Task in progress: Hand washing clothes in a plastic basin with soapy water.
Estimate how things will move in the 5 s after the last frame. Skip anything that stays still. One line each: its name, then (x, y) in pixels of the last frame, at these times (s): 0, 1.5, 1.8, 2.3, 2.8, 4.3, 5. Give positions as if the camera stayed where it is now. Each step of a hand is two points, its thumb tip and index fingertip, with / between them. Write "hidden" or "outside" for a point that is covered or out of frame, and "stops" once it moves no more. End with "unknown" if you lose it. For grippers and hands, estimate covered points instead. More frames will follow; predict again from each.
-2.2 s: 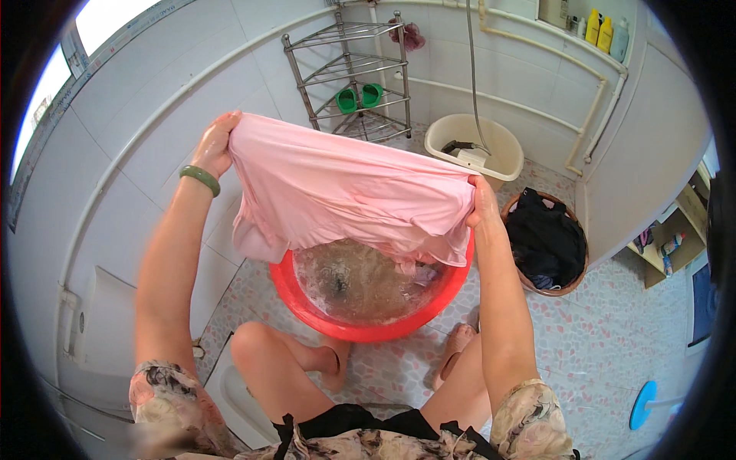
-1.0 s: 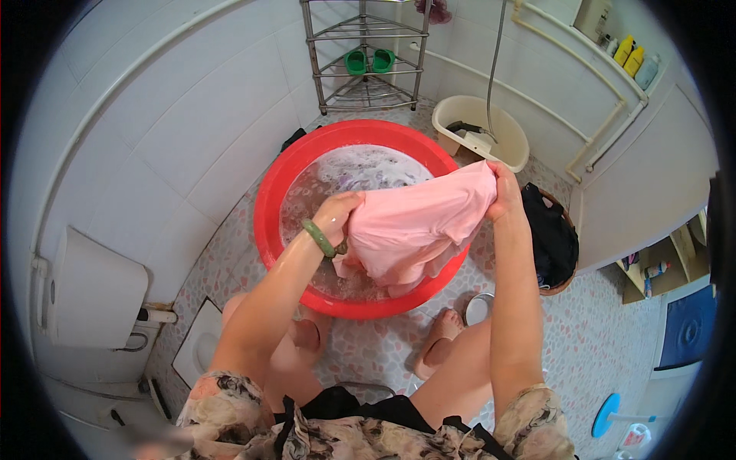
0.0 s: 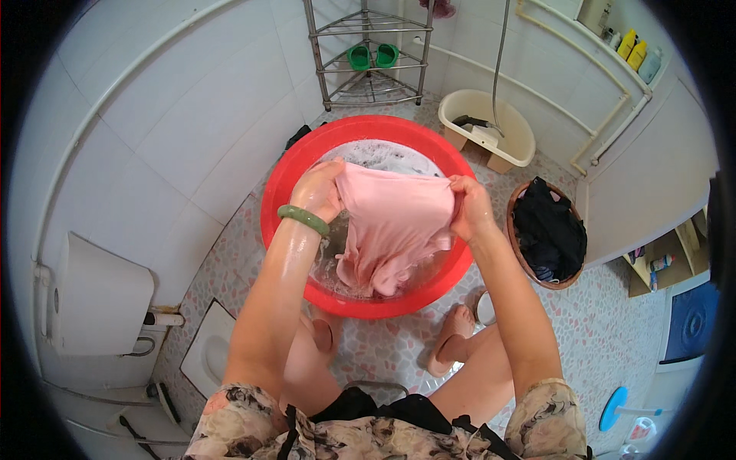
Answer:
pink garment: (391, 224) (402, 266) (418, 247) (407, 235) (409, 235) (392, 271) (418, 249)
left hand: (338, 157)/(348, 159) (409, 206)/(421, 208) (431, 218)/(444, 225) (385, 181)/(397, 194) (392, 182)/(397, 184) (375, 187)/(388, 188) (398, 187)/(412, 192)
right hand: (453, 186)/(447, 184) (383, 185)/(388, 189) (356, 201)/(362, 210) (442, 149)/(439, 171) (439, 164)/(433, 188) (373, 203)/(381, 213) (418, 174)/(424, 187)

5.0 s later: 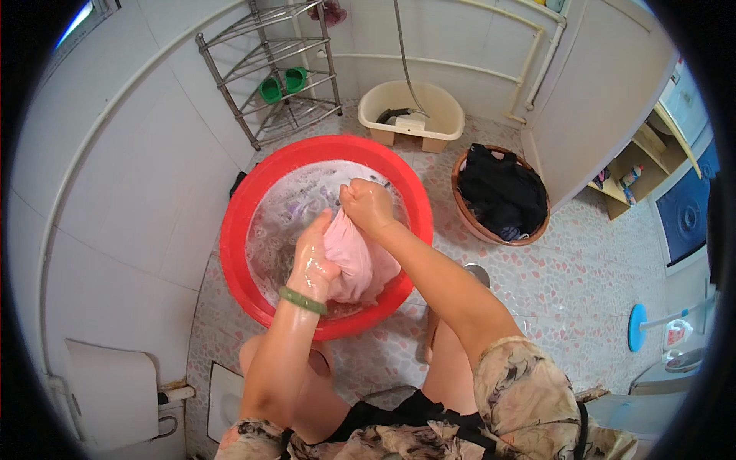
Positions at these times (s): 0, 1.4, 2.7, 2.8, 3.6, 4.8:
pink garment: (359, 260) (302, 217) (336, 272) (336, 274) (314, 257) (312, 251)
left hand: (318, 209)/(335, 209) (232, 165)/(249, 153) (305, 264)/(297, 250) (324, 265)/(319, 252) (303, 213)/(304, 211) (260, 197)/(264, 194)
right hand: (334, 189)/(346, 199) (361, 259)/(356, 248) (353, 240)/(351, 234) (340, 246)/(338, 240) (323, 254)/(320, 231) (340, 182)/(318, 200)

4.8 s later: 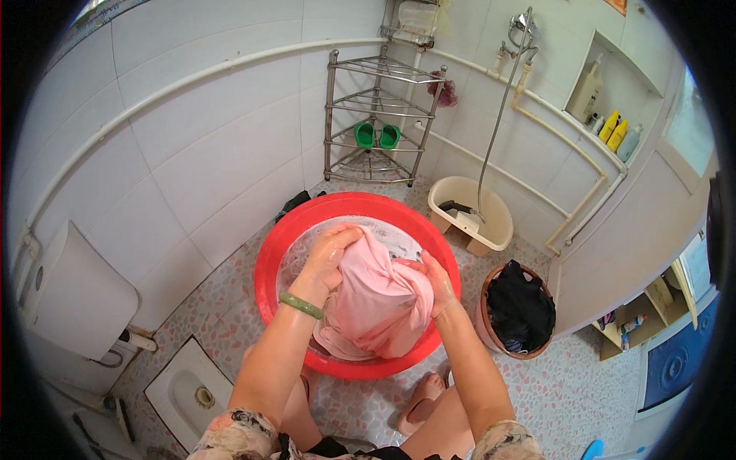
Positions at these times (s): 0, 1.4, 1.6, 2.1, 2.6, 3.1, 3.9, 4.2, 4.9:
pink garment: (377, 296) (370, 341) (392, 321) (391, 316) (419, 302) (402, 215) (397, 271) (407, 231) (404, 306)
left hand: (360, 234)/(365, 233) (384, 276)/(396, 276) (400, 271)/(409, 279) (409, 287)/(406, 287) (355, 292)/(346, 292) (373, 53)/(345, 51) (312, 196)/(309, 199) (342, 66)/(313, 68) (425, 246)/(412, 251)
right hand: (423, 253)/(397, 259) (382, 279)/(384, 285) (414, 260)/(419, 266) (415, 266)/(413, 270) (520, 237)/(514, 238) (524, 230)/(514, 225) (508, 238)/(494, 238) (519, 229)/(508, 227) (419, 271)/(408, 258)

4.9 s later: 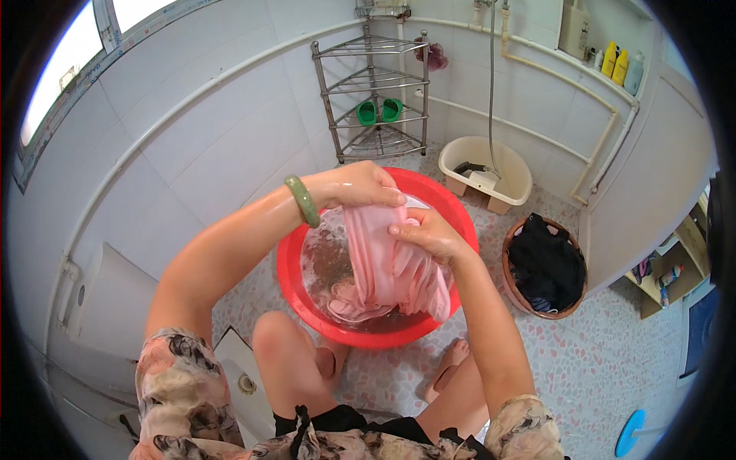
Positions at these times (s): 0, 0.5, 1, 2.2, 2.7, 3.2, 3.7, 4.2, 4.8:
pink garment: (389, 262) (423, 246) (413, 204) (399, 251) (413, 263) (391, 261) (398, 253) (391, 243) (412, 271)
left hand: (399, 200)/(392, 208) (354, 256)/(350, 251) (306, 77)/(315, 82) (352, 176)/(366, 184) (372, 223)/(393, 224) (337, 205)/(359, 201) (326, 199)/(344, 199) (315, 196)/(336, 189) (408, 246)/(419, 251)
right hand: (396, 225)/(389, 215) (530, 159)/(524, 161) (554, 177)/(545, 177) (483, 163)/(469, 169) (473, 195)/(469, 198) (447, 283)/(450, 273) (483, 198)/(469, 205) (490, 194)/(473, 194) (444, 194)/(439, 208)

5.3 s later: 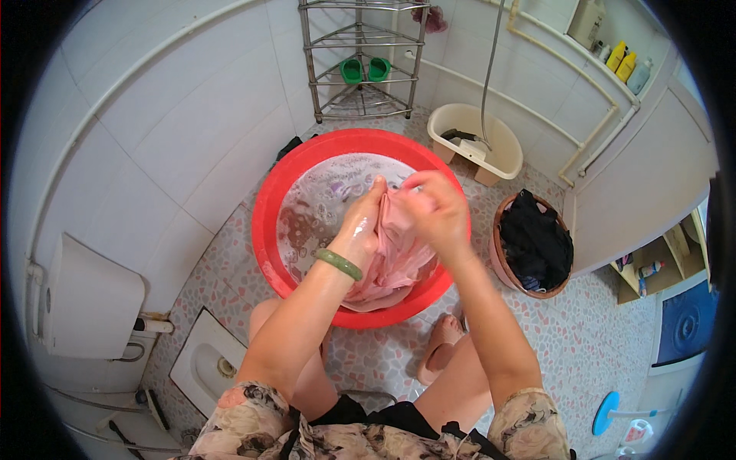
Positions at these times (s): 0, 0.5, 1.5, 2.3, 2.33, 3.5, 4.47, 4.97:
pink garment: (397, 253) (425, 252) (405, 259) (401, 264) (413, 259) (390, 258) (395, 275) (403, 273)
left hand: (385, 182)/(407, 192) (410, 212)/(422, 219) (387, 194)/(402, 204) (379, 195)/(400, 201) (387, 204)/(401, 206) (344, 175)/(362, 186) (405, 231)/(403, 233) (404, 218)/(417, 219)
right hand: (411, 205)/(420, 203) (377, 222)/(384, 231) (415, 190)/(418, 203) (403, 217)/(405, 211) (381, 238)/(382, 231) (415, 243)/(415, 240) (394, 212)/(398, 219) (406, 202)/(407, 208)

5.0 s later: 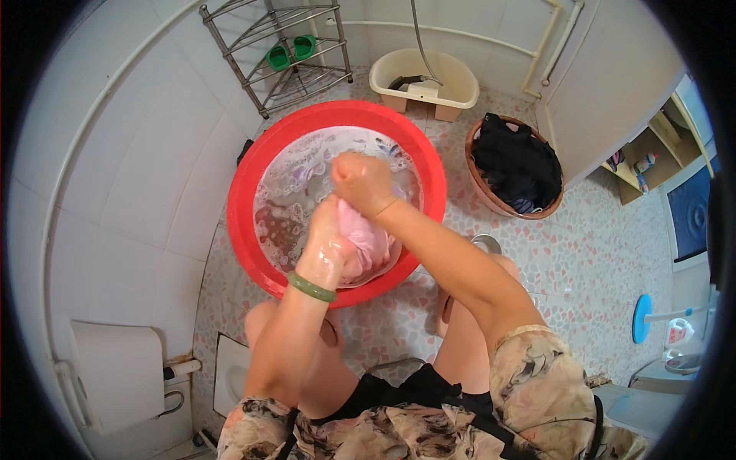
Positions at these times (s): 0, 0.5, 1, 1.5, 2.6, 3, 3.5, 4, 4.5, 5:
pink garment: (362, 242) (360, 237) (372, 235) (340, 210) (334, 232) (378, 200) (334, 197) (340, 205) (364, 261) (365, 231)
left hand: (342, 186)/(358, 181) (323, 186)/(336, 184) (360, 192)/(369, 194) (279, 165)/(303, 168) (298, 153)/(333, 165) (336, 214)/(328, 215) (244, 155)/(266, 161) (275, 159)/(292, 159) (341, 185)/(353, 186) (343, 192)/(356, 190)
right hand: (334, 169)/(340, 175) (289, 219)/(296, 219) (337, 176)/(342, 177) (376, 127)/(379, 150) (350, 195)/(360, 202) (475, 82)/(463, 86) (428, 98)/(421, 105) (387, 129)/(383, 134) (304, 193)/(320, 201) (286, 226)/(297, 224)

